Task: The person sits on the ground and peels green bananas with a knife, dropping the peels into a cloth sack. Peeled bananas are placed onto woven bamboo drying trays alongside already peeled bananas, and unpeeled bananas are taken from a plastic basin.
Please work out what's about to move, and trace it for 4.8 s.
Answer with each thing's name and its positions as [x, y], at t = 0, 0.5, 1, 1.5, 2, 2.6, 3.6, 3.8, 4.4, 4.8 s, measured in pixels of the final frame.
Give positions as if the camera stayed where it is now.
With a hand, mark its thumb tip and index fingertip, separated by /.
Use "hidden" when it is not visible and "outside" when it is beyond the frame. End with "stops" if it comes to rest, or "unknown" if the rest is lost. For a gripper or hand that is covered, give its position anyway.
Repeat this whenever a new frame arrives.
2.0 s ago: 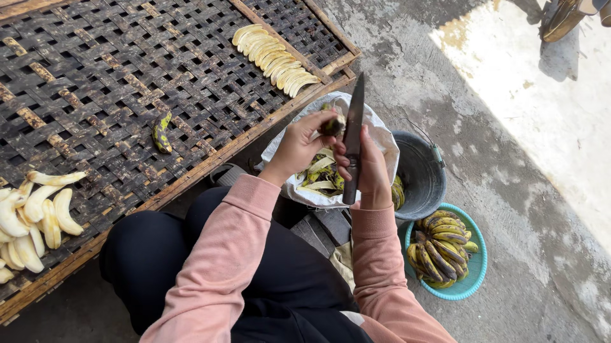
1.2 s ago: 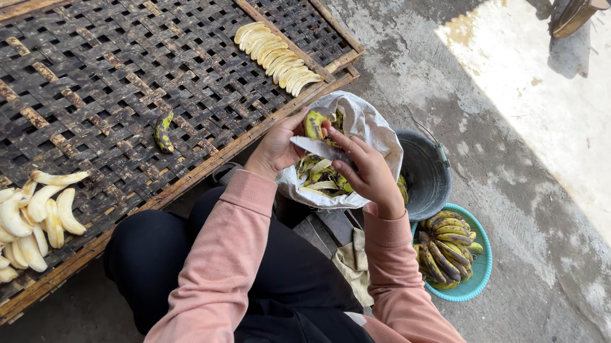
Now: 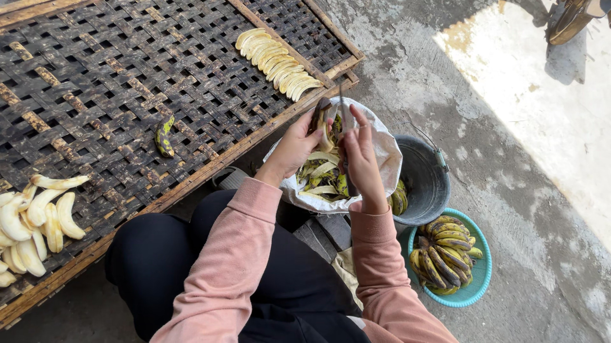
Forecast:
kitchen knife: [347, 122] [329, 126] [352, 125] [353, 117] [358, 110] [378, 130] [374, 132] [366, 135] [358, 118] [356, 124]
small banana: [323, 124] [329, 130] [323, 127] [324, 129] [329, 126] [290, 99] [271, 88] [267, 90] [309, 104] [315, 103]
left hand: [323, 129]/[330, 112] [323, 128]/[335, 118] [318, 116]/[331, 111] [320, 116]/[333, 113] [324, 111]/[333, 107] [273, 84]/[284, 79] [252, 88]/[248, 78] [249, 90]/[244, 81] [299, 96]/[299, 88] [333, 114]/[324, 102]
right hand: [349, 134]/[352, 109] [337, 140]/[337, 112] [353, 126]/[362, 101] [356, 114]/[355, 94] [336, 117]/[342, 109] [358, 128]/[360, 121] [359, 126]/[356, 125] [351, 129]/[355, 119] [341, 111]/[343, 109] [334, 133]/[337, 120]

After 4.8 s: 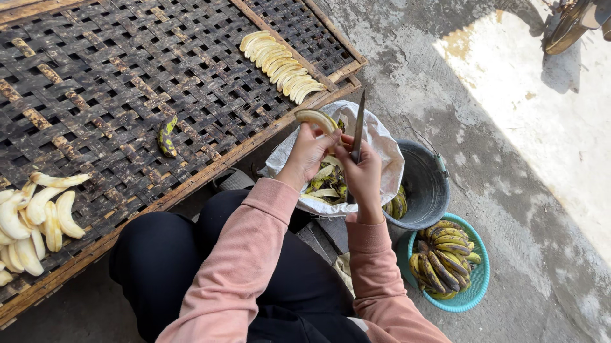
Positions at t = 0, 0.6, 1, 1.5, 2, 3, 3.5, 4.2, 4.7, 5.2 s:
kitchen knife: [358, 141] [419, 141] [387, 138] [336, 133] [347, 139] [296, 140] [285, 125] [270, 104] [327, 157] [356, 171]
small banana: [319, 119] [303, 115] [287, 122] [299, 123] [288, 121] [292, 127] [303, 132] [127, 130] hidden hidden
small banana: [166, 137] [166, 137] [166, 137] [166, 137] [166, 137] [166, 137] [166, 137] [166, 137] [166, 137] [174, 109]
left hand: [336, 130]/[327, 118] [293, 100]/[287, 88] [262, 98]/[278, 94] [275, 98]/[296, 95] [265, 94]/[284, 94] [263, 102]/[283, 106] [283, 105]/[297, 112] [142, 109]/[137, 109] [39, 135]/outside [171, 113]/[156, 107]
right hand: [337, 149]/[340, 136] [402, 138]/[401, 136] [336, 160]/[339, 133] [318, 139]/[320, 136] [342, 148]/[349, 127] [309, 158]/[305, 130] [308, 145]/[304, 123] [276, 127]/[279, 83] [325, 172]/[340, 145] [349, 177]/[367, 155]

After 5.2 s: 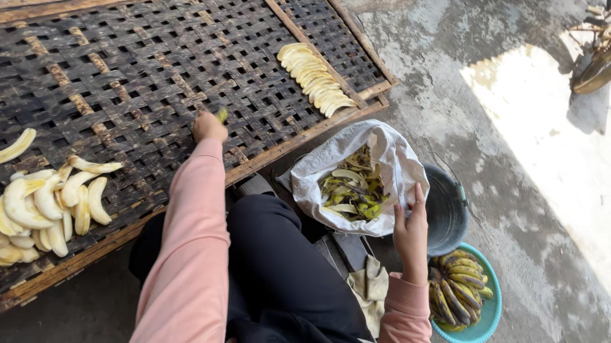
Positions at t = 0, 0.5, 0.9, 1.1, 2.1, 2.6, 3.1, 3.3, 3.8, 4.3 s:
kitchen knife: [406, 200] [415, 204] [393, 196] [393, 190] [417, 178] [392, 212] [389, 214] [386, 207] [423, 172] [371, 205]
small banana: [219, 116] [373, 146] [365, 175] [364, 176] [353, 155] [357, 170] [359, 168] [357, 166] [355, 171] [350, 173]
left hand: [223, 122]/[209, 115] [386, 174]/[378, 145] [374, 190]/[379, 177] [376, 187]/[381, 175] [356, 160]/[366, 153] [363, 165]/[377, 165] [359, 158]/[380, 175] [361, 158]/[374, 166] [366, 170]/[378, 157] [351, 154]/[362, 172]
right hand: [397, 206]/[419, 185] [413, 216]/[429, 191] [392, 215]/[414, 189] [390, 209]/[407, 189] [410, 181]/[419, 160] [391, 225]/[412, 190] [385, 226]/[393, 188] [383, 219]/[385, 189] [426, 173]/[419, 159] [374, 221]/[387, 187]

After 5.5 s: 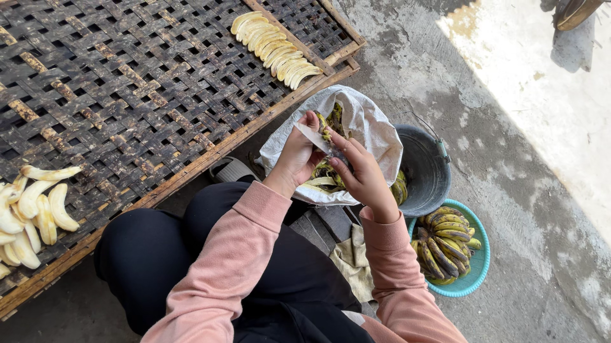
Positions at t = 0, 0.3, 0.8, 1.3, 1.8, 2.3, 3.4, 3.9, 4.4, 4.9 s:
kitchen knife: [325, 145] [367, 148] [360, 141] [330, 144] [378, 120] [360, 138] [346, 131] [341, 140] [368, 121] [364, 133]
small banana: [323, 130] [330, 134] [329, 125] [331, 125] [340, 129] [331, 122] [316, 123] [317, 126] [321, 125] [316, 127]
left hand: [310, 112]/[320, 119] [319, 117]/[334, 108] [318, 116]/[332, 111] [317, 122]/[332, 117] [330, 125]/[345, 109] [331, 126]/[334, 107] [309, 117]/[313, 113] [314, 124]/[314, 113] [327, 129]/[321, 110] [322, 117]/[319, 109]
right hand: [330, 160]/[328, 131] [366, 129]/[364, 108] [359, 139]/[360, 120] [338, 158]/[338, 123] [379, 114]/[375, 96] [350, 130]/[359, 112] [331, 134]/[331, 126] [330, 135]/[332, 138] [350, 130]/[349, 133] [356, 137]/[360, 129]

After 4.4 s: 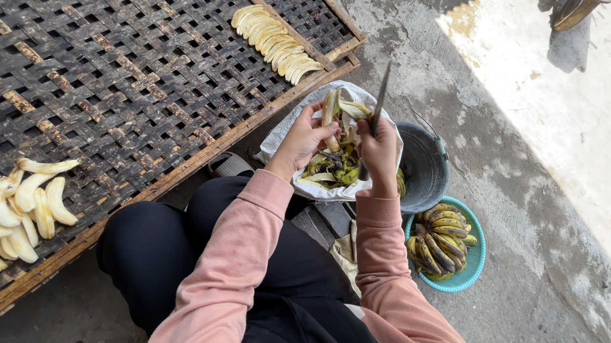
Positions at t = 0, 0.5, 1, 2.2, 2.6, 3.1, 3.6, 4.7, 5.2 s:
kitchen knife: [376, 116] [368, 128] [378, 118] [381, 129] [343, 135] [297, 143] [299, 127] [381, 100] [364, 223]
small banana: [329, 120] [324, 121] [342, 126] [330, 115] [291, 112] [285, 111] [296, 120] [175, 87] hidden
left hand: [336, 124]/[329, 105] [331, 112]/[328, 104] [350, 123]/[351, 117] [333, 123]/[323, 96] [263, 89]/[284, 83] [261, 89]/[277, 86] [274, 94]/[289, 96] [190, 67]/[183, 66] unknown
right hand: [358, 125]/[357, 128] [363, 133]/[366, 125] [363, 119]/[362, 119] [373, 127]/[373, 116] [328, 161]/[325, 132] [309, 161]/[303, 132] [306, 149]/[304, 122] [362, 125]/[389, 97] [360, 233]/[369, 220]

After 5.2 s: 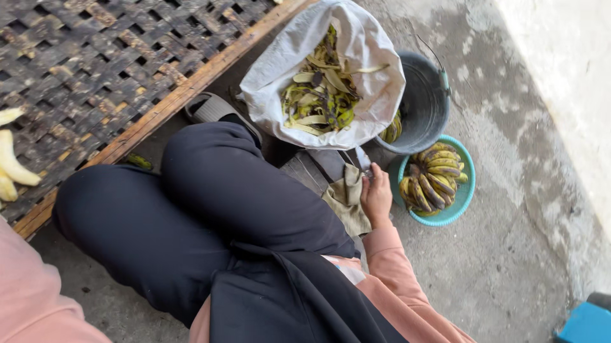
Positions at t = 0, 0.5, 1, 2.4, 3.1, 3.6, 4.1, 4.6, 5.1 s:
kitchen knife: [365, 164] [342, 177] [336, 178] [336, 178] [336, 178] [336, 178] [336, 178] [336, 178] [330, 185]
bunch of green bananas: [391, 128] [391, 128] [401, 99] [205, 29] [165, 47] [169, 52] [144, 70] stops
dark overripe banana: hidden hidden hidden hidden hidden [371, 132] [373, 136] [389, 136] [307, 81]
right hand: [365, 178]/[375, 164] [371, 167]/[377, 158] [391, 91]/[415, 81] [221, 27]/[223, 12] [429, 76]/[430, 78] [373, 126]/[376, 127] [363, 125]/[368, 129] [403, 137]/[393, 135] [333, 201]/[338, 187]

